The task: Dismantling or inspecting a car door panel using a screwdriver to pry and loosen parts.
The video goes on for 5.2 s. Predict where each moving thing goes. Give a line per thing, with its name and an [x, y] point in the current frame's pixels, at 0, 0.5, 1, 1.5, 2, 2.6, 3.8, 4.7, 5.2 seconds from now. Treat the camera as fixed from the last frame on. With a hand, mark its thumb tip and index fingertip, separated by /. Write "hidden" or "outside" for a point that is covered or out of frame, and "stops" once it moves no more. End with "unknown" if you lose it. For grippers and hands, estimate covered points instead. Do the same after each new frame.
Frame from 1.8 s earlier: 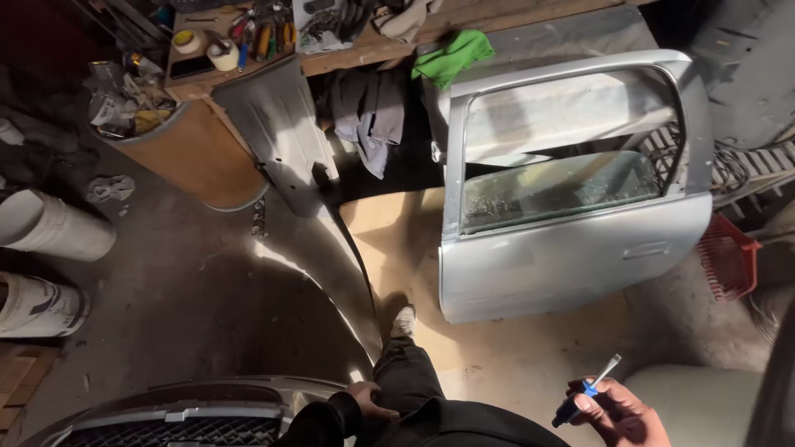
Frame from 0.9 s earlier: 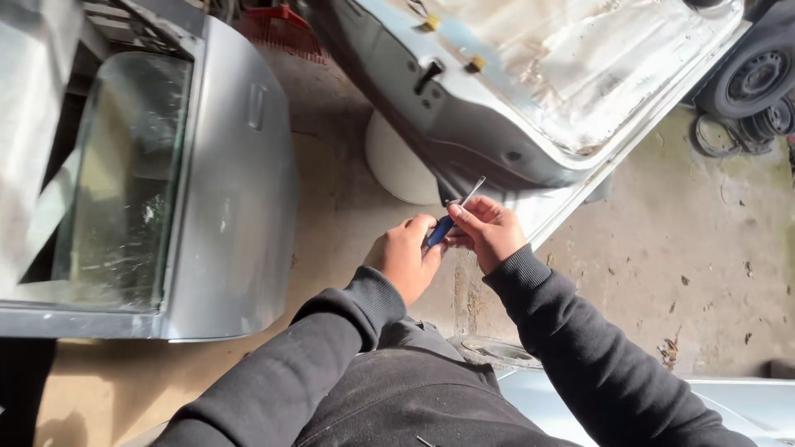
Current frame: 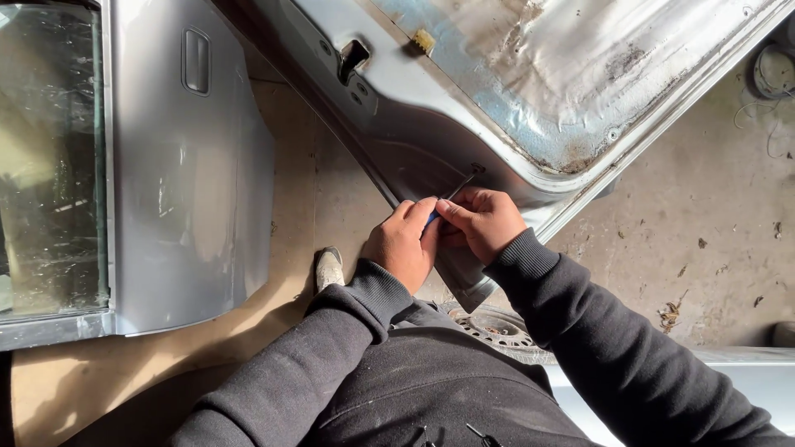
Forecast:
blue-handled flathead screwdriver: [439, 210] [441, 206] [450, 200] [452, 196] [444, 194] [439, 210] [449, 203] hidden hidden
left hand: [437, 224]/[435, 204] [435, 222]/[431, 205] [455, 207]/[438, 215] [461, 203]/[443, 218] [450, 197]/[435, 209] [451, 212]/[425, 224] [464, 205]/[440, 225] [462, 209]/[450, 216] [439, 191]/[436, 181]
right hand: [440, 204]/[442, 212] [446, 203]/[447, 204] [530, 167]/[541, 152] [530, 165]/[535, 155] [518, 163]/[528, 154] [522, 185]/[519, 129] [521, 187]/[520, 130] [475, 234]/[439, 200] [464, 256]/[439, 198]

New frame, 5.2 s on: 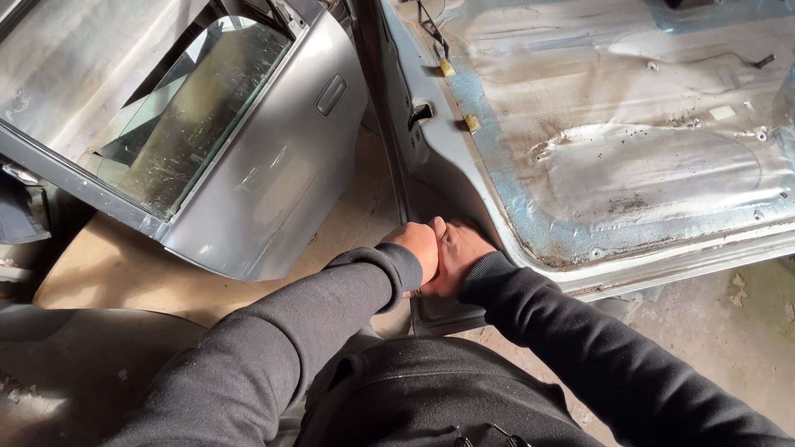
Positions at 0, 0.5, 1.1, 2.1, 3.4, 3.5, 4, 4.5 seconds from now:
blue-handled flathead screwdriver: hidden hidden hidden [405, 247] [414, 250] [414, 252] [406, 248] [465, 272]
left hand: [444, 235]/[448, 228] [404, 257]/[396, 231] [406, 264]/[397, 234] [413, 254]/[409, 240] [413, 211]/[417, 226] [429, 210]/[429, 225] [477, 218]/[481, 228] [480, 193]/[486, 213]
right hand: [425, 290]/[433, 234] [415, 262]/[403, 219] [427, 271]/[413, 230] [409, 264]/[409, 217] [399, 260]/[430, 242] [398, 260]/[429, 244] [384, 255]/[417, 242] [433, 268]/[462, 258]

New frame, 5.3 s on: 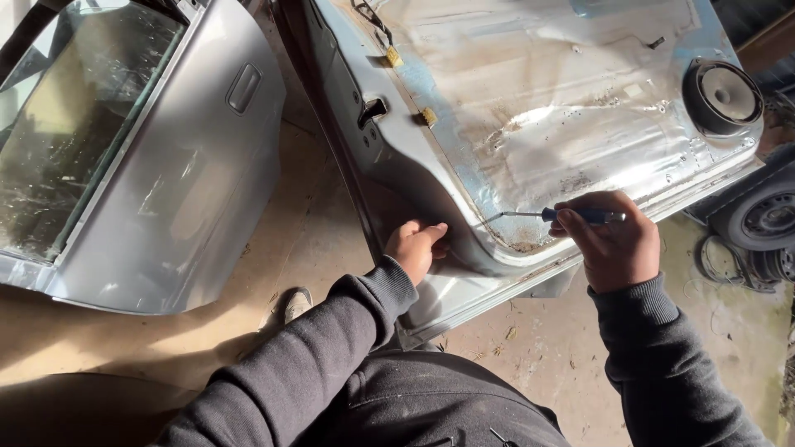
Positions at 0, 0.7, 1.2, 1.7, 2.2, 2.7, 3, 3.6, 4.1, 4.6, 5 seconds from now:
blue-handled flathead screwdriver: [553, 215] [555, 195] [565, 208] [581, 206] [570, 205] [590, 201] [581, 203] [584, 205] [583, 211] [583, 211] [520, 258]
left hand: [439, 226]/[437, 235] [436, 237]/[432, 241] [446, 242]/[438, 245] [448, 260]/[439, 255] [457, 261]/[452, 259] [451, 262]/[444, 258] [453, 260]/[445, 256] [448, 258]/[442, 252] [438, 257]/[440, 246] [439, 262]/[445, 254] [460, 254]/[463, 235]
right hand: [561, 214]/[573, 207] [562, 203]/[571, 189] [573, 215]/[570, 212] [586, 208]/[588, 211] [578, 208]/[584, 213] [598, 207]/[597, 203] [589, 208]/[592, 207] [595, 209]/[594, 205] [597, 216]/[588, 209] [595, 221]/[587, 210] [532, 267]/[531, 254]

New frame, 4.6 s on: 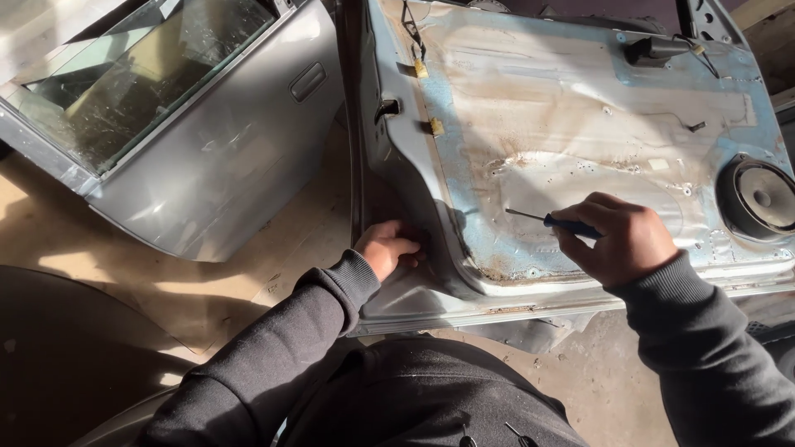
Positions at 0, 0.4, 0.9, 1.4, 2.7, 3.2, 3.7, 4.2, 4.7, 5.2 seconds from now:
blue-handled flathead screwdriver: [551, 221] [476, 244] [448, 226] [458, 247] [466, 265] [440, 264] [404, 236] [403, 237] [407, 220] [403, 237]
left hand: [412, 245]/[421, 240] [436, 248]/[445, 233] [450, 248]/[465, 233] [457, 246]/[474, 239] [410, 241]/[408, 233] [451, 261]/[450, 275] [400, 237]/[392, 252] [402, 237]/[391, 258] [410, 221]/[399, 245] [396, 237]/[380, 266]
right hand: [561, 234]/[555, 220] [485, 256]/[486, 241] [445, 231]/[445, 223] [462, 257]/[457, 247] [476, 277]/[491, 263] [442, 318]/[444, 302] [466, 315]/[466, 285] [485, 305]/[483, 281] [490, 302]/[488, 283] [490, 306]/[488, 288]

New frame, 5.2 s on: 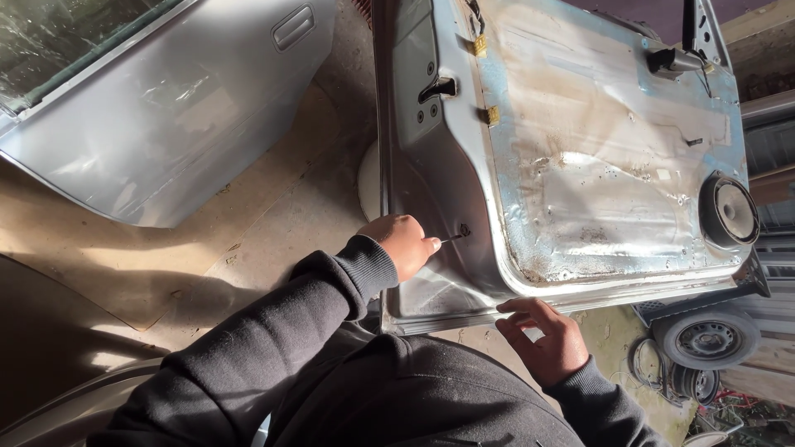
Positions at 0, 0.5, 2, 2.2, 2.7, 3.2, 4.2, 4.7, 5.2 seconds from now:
blue-handled flathead screwdriver: [441, 242] [439, 247] [446, 249] [447, 248] [451, 237] [436, 250] [437, 249] [456, 229] [445, 249]
left hand: [433, 239]/[406, 264] [444, 237]/[429, 270] [446, 257]/[424, 265] [446, 254]/[423, 265] [457, 248]/[434, 257] [435, 258]/[412, 263] [439, 255]/[418, 263] [459, 239]/[440, 250] [442, 255]/[420, 267]
right hand: [501, 330]/[502, 311] [497, 325]/[498, 308] [504, 278]/[520, 276] [504, 282]/[519, 279] [503, 282]/[519, 278] [500, 284]/[517, 279] [501, 280]/[517, 275] stops

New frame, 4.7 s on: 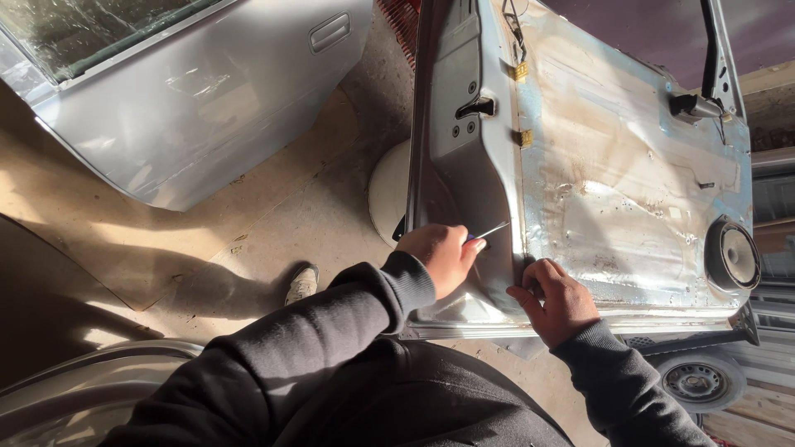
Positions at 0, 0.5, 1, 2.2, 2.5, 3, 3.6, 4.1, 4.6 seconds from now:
blue-handled flathead screwdriver: [472, 238] [460, 257] [455, 256] [464, 260] [463, 259] [467, 246] [466, 244] [461, 245] [455, 248]
left hand: [476, 248]/[454, 257] [456, 262]/[433, 273] [459, 253]/[445, 276] [463, 270]/[441, 279] [465, 266]/[439, 274] [461, 246]/[439, 250] [459, 250]/[440, 253] [455, 251]/[440, 246] [458, 253]/[440, 253]

